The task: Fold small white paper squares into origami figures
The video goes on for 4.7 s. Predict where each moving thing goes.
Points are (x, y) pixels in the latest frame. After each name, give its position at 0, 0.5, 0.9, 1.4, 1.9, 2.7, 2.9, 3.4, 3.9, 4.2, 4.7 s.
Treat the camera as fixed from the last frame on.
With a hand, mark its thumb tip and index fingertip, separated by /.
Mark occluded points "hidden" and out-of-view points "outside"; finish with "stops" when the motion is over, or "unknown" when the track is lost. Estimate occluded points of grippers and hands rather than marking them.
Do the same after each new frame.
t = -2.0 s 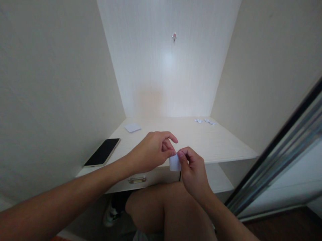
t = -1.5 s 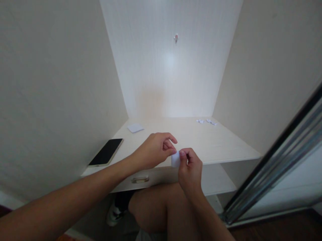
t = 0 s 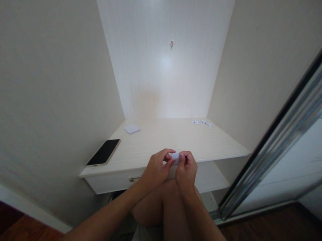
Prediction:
small white folded paper: (175, 157) (175, 157) (166, 148) (166, 149) (166, 152) (164, 152) (165, 152) (167, 153) (166, 154) (165, 153) (168, 153)
left hand: (174, 160)/(176, 154) (170, 165)/(171, 163) (164, 152)/(167, 151) (162, 151)/(165, 151) (164, 163)/(169, 155) (153, 175)/(161, 156) (158, 165)/(161, 156) (163, 168)/(167, 155) (158, 169)/(166, 155) (154, 175)/(163, 154) (164, 175)/(168, 154)
right hand: (183, 152)/(179, 158) (183, 151)/(179, 157) (182, 153)/(180, 148) (170, 154)/(167, 154) (169, 158)/(167, 156) (173, 164)/(167, 155) (171, 167)/(167, 154) (171, 168)/(167, 155) (171, 168)/(167, 155) stops

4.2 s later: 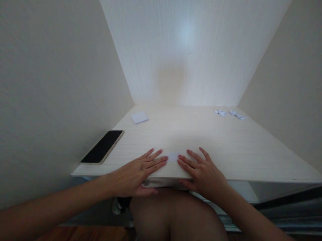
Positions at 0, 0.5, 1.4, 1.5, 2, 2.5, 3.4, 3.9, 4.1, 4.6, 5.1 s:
small white folded paper: (174, 158) (178, 159) (176, 158) (176, 159) (174, 154) (176, 156) (172, 155) (173, 155) (171, 155) (165, 157) (164, 160)
left hand: (157, 189)/(170, 162) (170, 193)/(178, 162) (170, 191)/(178, 161) (170, 193)/(178, 160) (170, 161)/(174, 142) (176, 156)/(181, 146) (169, 158)/(173, 147) (173, 155)/(171, 150) (171, 154)/(170, 149) (163, 155)/(165, 151) (159, 159)/(165, 158)
right hand: (182, 181)/(178, 161) (185, 183)/(179, 161) (167, 183)/(178, 153) (167, 184)/(178, 154) (180, 156)/(176, 146) (182, 156)/(176, 158) (180, 155)/(183, 152) (177, 156)/(179, 150) (175, 159)/(174, 153) (169, 167)/(166, 164) (166, 167)/(167, 161)

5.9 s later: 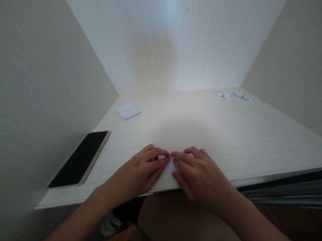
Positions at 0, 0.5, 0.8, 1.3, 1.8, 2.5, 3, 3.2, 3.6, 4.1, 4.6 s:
small white folded paper: (170, 164) (170, 165) (169, 165) (170, 165) (171, 164) (170, 166) (169, 165) (167, 167) (170, 166) (173, 166) (176, 157)
left hand: (162, 168)/(172, 163) (162, 169)/(173, 163) (162, 172)/(173, 164) (161, 174)/(172, 166) (160, 175)/(174, 166) (164, 182)/(175, 164) (159, 211)/(168, 168) (156, 222)/(163, 172) (174, 191)/(173, 167) (174, 194)/(172, 165) (173, 158)/(172, 156)
right hand: (176, 172)/(171, 164) (175, 172)/(170, 164) (175, 173)/(171, 165) (176, 172)/(171, 164) (176, 172)/(171, 166) (177, 172)/(172, 167) (181, 175)/(171, 166) (181, 175)/(172, 168) (179, 178)/(170, 168) (181, 171)/(167, 162) (179, 159)/(180, 145)

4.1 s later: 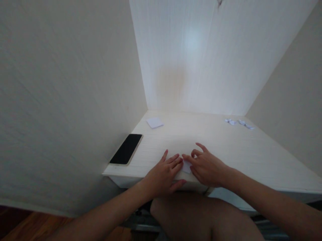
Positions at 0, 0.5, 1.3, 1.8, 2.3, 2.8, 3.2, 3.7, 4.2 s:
left hand: (185, 183)/(185, 165) (185, 161)/(185, 160) (188, 162)/(188, 159) (182, 169)/(185, 169) (182, 172)/(186, 168) stops
right hand: (191, 169)/(182, 162) (190, 163)/(191, 153) (192, 156)/(189, 152) (187, 157)/(184, 154) (188, 164)/(184, 164) (189, 166)/(184, 165) stops

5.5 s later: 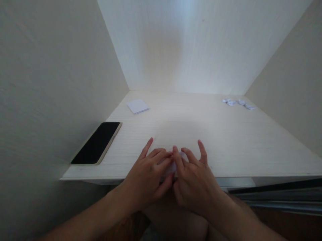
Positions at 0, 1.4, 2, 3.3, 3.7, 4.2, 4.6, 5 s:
small white folded paper: (175, 163) (177, 166) (174, 164) (172, 170) (171, 169) (170, 170) (170, 170) (169, 167)
left hand: (172, 174)/(179, 161) (169, 185)/(180, 161) (168, 180)/(176, 157) (165, 180)/(175, 170) (164, 170)/(173, 169) (167, 168)/(171, 167) (166, 165)/(170, 166) (158, 173)/(170, 167)
right hand: (175, 178)/(172, 150) (183, 185)/(177, 169) (184, 180)/(177, 164) (176, 176)/(173, 162) (176, 174)/(173, 163) (174, 165)/(172, 167) (174, 162)/(171, 163) (174, 161)/(171, 162)

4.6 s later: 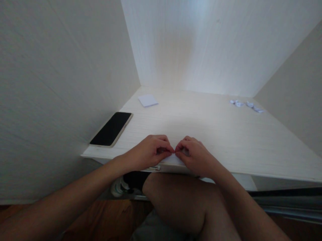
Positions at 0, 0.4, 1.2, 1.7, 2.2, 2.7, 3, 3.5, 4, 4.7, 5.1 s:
small white folded paper: (174, 159) (173, 156) (172, 155) (171, 154) (175, 153) (179, 154) (182, 147) (181, 195) (178, 198) (197, 201) (206, 183)
left hand: (171, 153)/(175, 155) (163, 160)/(174, 156) (162, 168)/(174, 158) (156, 168)/(166, 156) (171, 155)/(175, 148) (180, 151)/(177, 147) (184, 149)/(171, 146) (179, 199)/(184, 203) (176, 201)/(187, 193) (209, 213)/(208, 192) (212, 193)/(211, 175)
right hand: (178, 152)/(176, 153) (178, 152)/(175, 152) (175, 169)/(172, 156) (184, 168)/(179, 160) (184, 167)/(179, 160) (194, 160)/(191, 151) (201, 169)/(198, 164) (195, 201)/(183, 211) (192, 205)/(182, 205) (211, 205)/(215, 204) (219, 186)/(227, 180)

